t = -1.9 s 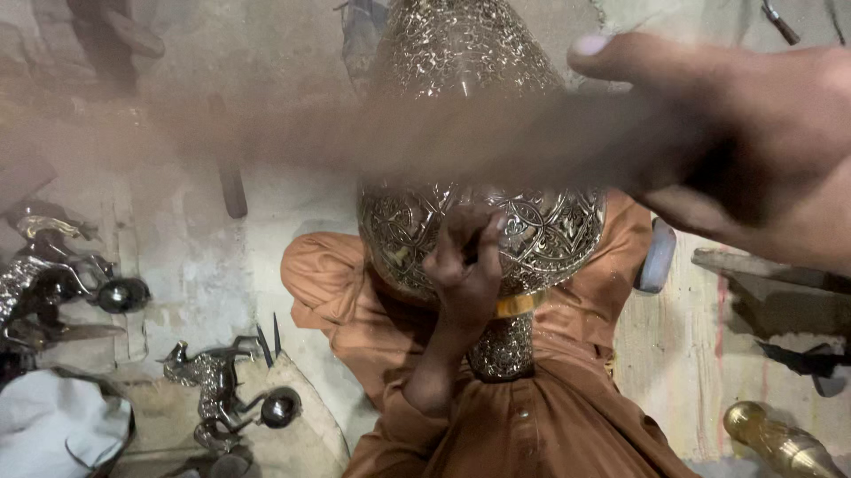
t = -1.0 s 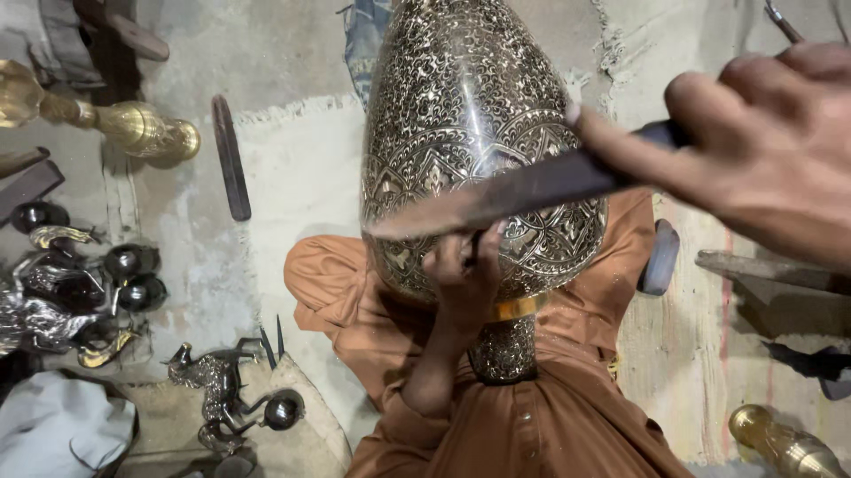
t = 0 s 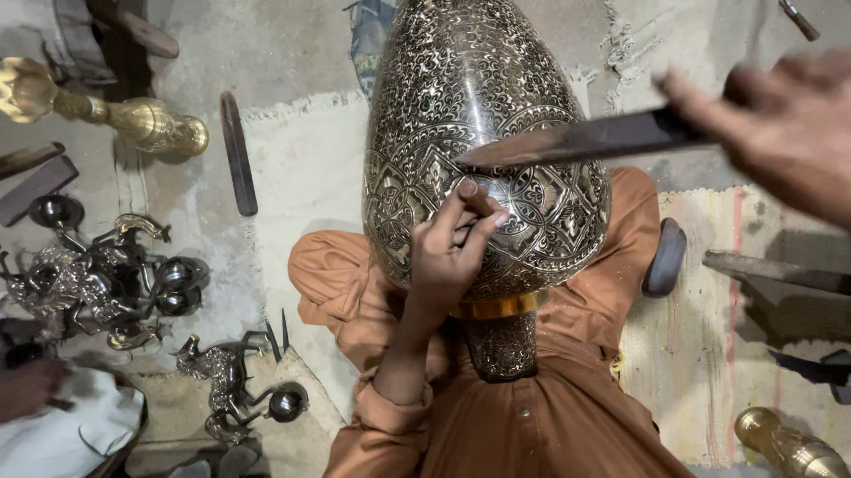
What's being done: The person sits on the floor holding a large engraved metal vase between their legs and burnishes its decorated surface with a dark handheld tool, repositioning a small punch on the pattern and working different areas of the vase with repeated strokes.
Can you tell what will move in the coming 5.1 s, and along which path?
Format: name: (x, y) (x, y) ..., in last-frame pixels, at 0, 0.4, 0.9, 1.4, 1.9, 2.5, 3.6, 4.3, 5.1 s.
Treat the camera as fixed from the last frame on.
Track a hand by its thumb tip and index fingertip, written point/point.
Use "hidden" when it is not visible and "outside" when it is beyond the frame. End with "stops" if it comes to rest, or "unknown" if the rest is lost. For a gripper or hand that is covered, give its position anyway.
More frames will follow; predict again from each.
dark tapered wooden striking stick: (638, 131) (570, 92) (560, 126) (562, 110) (545, 161) (656, 164) (655, 68) (646, 148) (653, 150)
small reddish-brown engraving punch: (480, 203) (475, 207) (472, 214) (472, 215) (472, 215) (515, 215) (496, 207) (496, 209) (489, 198)
left hand: (496, 213)/(492, 194) (494, 216)/(490, 211) (491, 218)/(484, 217) (490, 220)/(484, 218) (486, 224)/(480, 216) (526, 214)/(526, 210) (512, 214)/(512, 204) (510, 220)/(518, 211) (505, 204)/(506, 196)
right hand: (734, 131)/(660, 83) (639, 135)/(604, 38) (639, 130)/(588, 68) (659, 157)/(599, 84) (656, 155)/(570, 100) (747, 179)/(684, 124) (686, 139)/(643, 74) (694, 149)/(636, 103) (744, 172)/(682, 120)

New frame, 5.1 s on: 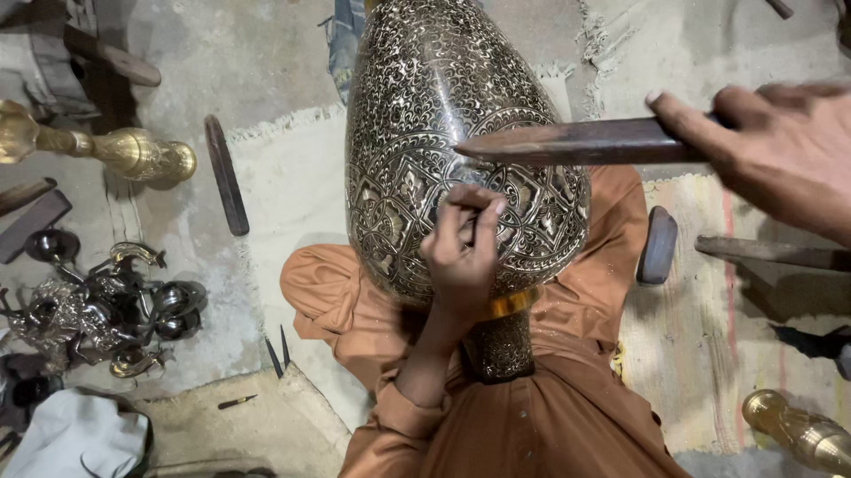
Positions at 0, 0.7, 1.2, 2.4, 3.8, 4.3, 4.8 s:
dark tapered wooden striking stick: (636, 141) (776, 55) (556, 153) (564, 154) (624, 38) (574, 122) (696, 107)
small reddish-brown engraving punch: (475, 200) (480, 207) (479, 217) (477, 216) (464, 204) (453, 209) (277, 279)
left hand: (491, 205)/(491, 197) (496, 211)/(492, 203) (490, 212)/(485, 196) (504, 214)/(502, 215) (482, 207)/(477, 198) (478, 211)/(474, 209) (293, 255)/(272, 256)
right hand: (728, 156)/(662, 108) (666, 114)/(647, 67) (664, 147)/(616, 80) (682, 125)/(597, 110) (659, 107)/(597, 67) (686, 99)/(607, 64) (646, 174)/(664, 168)

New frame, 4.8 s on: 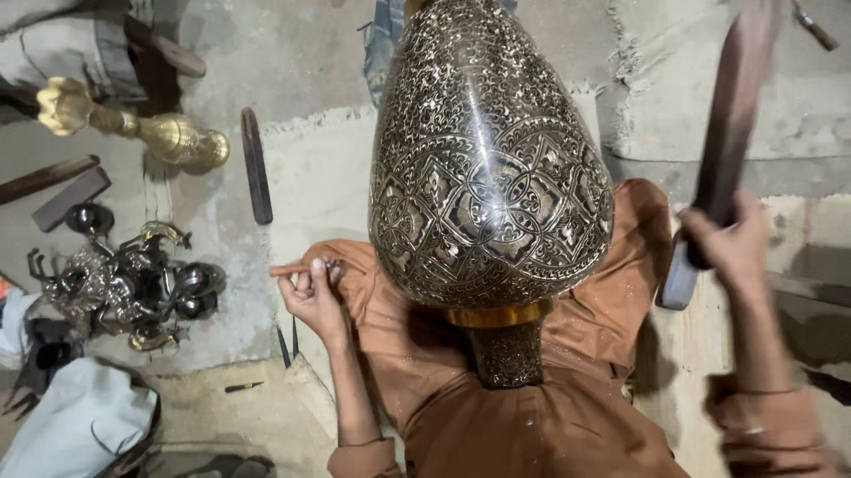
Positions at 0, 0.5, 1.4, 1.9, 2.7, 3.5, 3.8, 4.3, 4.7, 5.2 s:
dark tapered wooden striking stick: (729, 133) (674, 202) (745, 188) (694, 225) (697, 229) (800, 171) (691, 202) (648, 213) (677, 190) (802, 121)
small reddish-brown engraving punch: (294, 270) (278, 231) (534, 199) (542, 204) (540, 207) (539, 203) (536, 206) (533, 208) (538, 186) (534, 184)
left hand: (312, 247)/(292, 247) (306, 229)/(286, 220) (516, 236)/(549, 192) (525, 239)/(565, 193) (525, 239)/(565, 193) (519, 236)/(556, 195) (519, 235)/(555, 197) (517, 231)/(530, 217) (520, 222)/(550, 179) (511, 220)/(536, 178)
right hand: (672, 196)/(691, 192) (635, 225)/(639, 219) (703, 280)/(730, 249) (701, 258)/(734, 224) (705, 237)/(734, 204) (693, 224)/(722, 192) (672, 230)/(717, 179) (699, 245)/(716, 210) (717, 239)/(743, 192) (699, 205)/(741, 174)

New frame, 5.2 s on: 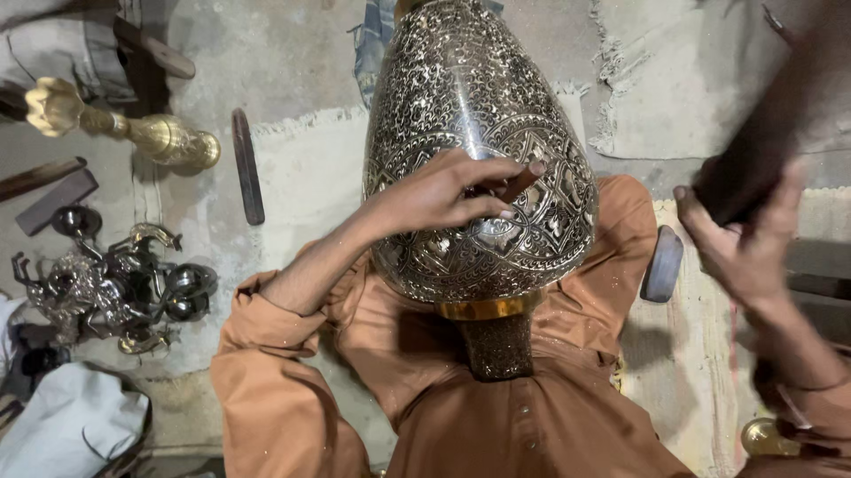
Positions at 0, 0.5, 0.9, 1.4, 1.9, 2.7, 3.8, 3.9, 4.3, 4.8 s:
dark tapered wooden striking stick: (774, 119) (789, 156) (697, 165) (608, 172) (703, 116) (695, 178) (790, 178) (620, 177) (685, 163) (772, 122)
small reddish-brown engraving punch: (523, 182) (522, 180) (520, 186) (520, 190) (527, 191) (538, 189) (539, 184) (538, 187) (536, 187) (401, 79)
left hand: (501, 217)/(524, 176) (502, 214)/(527, 175) (504, 220)/(531, 183) (512, 219)/(528, 189) (505, 221)/(539, 187) (518, 223)/(552, 189) (518, 217)/(551, 183) (525, 220)/(553, 185) (512, 218)/(549, 185) (435, 91)/(428, 69)
right hand: (680, 200)/(719, 170) (703, 184)/(732, 173) (659, 199)/(706, 141) (651, 206)/(679, 152) (663, 228)/(674, 172) (709, 223)/(778, 167) (716, 180)/(753, 169) (678, 199)/(698, 170) (686, 188)/(705, 189) (684, 192)/(724, 167)

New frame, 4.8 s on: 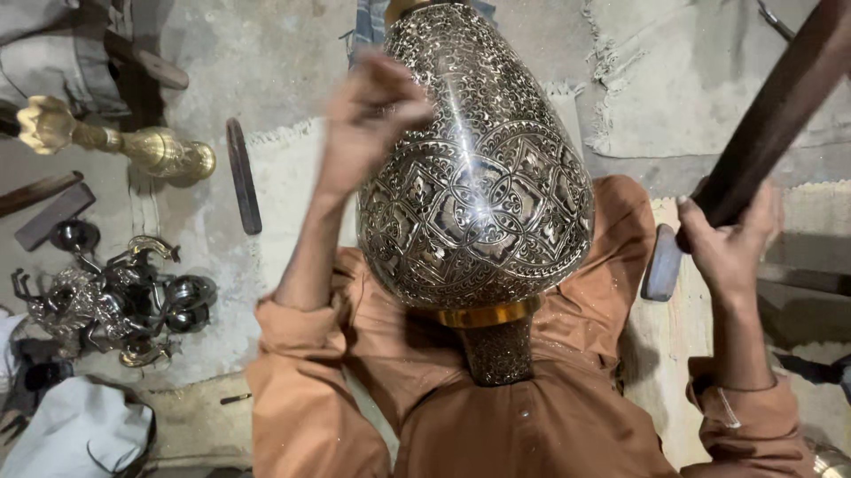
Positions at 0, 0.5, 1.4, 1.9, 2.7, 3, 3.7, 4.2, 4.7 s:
dark tapered wooden striking stick: (769, 117) (668, 189) (650, 196) (594, 250) (538, 260) (518, 287) (545, 242) (585, 230) (598, 225)
small reddish-brown engraving punch: (392, 86) (291, 272) (466, 245) hidden hidden hidden hidden hidden hidden
left hand: (426, 98)/(419, 75) (303, 245)/(286, 242) (481, 245)/(467, 234) (490, 243)/(478, 236) (480, 241)/(473, 240) (484, 244)/(476, 242) (485, 252)/(474, 249) (483, 257)/(470, 252) (478, 254)/(471, 256)
right hand: (681, 189)/(721, 164) (627, 223)/(640, 202) (758, 200)/(705, 160) (681, 194)/(605, 201) (644, 215)/(566, 193) (595, 232)/(536, 191) (628, 215)/(556, 196) (639, 200)/(565, 198) (667, 158)/(577, 187)

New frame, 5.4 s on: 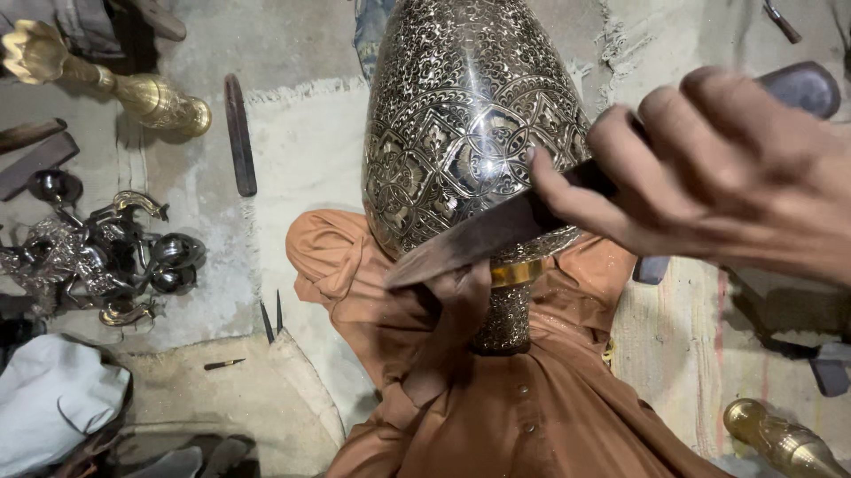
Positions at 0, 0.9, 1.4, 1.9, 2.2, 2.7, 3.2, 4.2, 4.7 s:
dark tapered wooden striking stick: (585, 189) (541, 203) (544, 202) (514, 215) (513, 218) (551, 225) (588, 195) (614, 134) (615, 117)
left hand: (481, 235)/(475, 233) (475, 237)/(470, 232) (476, 237)/(470, 232) (472, 240)/(463, 230) (480, 245)/(472, 231) (477, 241)/(473, 216) (410, 267)/(396, 255) (362, 115)/(402, 107) (365, 95)/(399, 81)
right hand: (606, 171)/(546, 153) (601, 168)/(509, 155) (626, 167)/(547, 171) (607, 166)/(537, 167) (629, 163)/(559, 149) (617, 181)/(559, 172) (677, 163)/(612, 146) (592, 108)/(566, 121) (581, 107)/(565, 103)

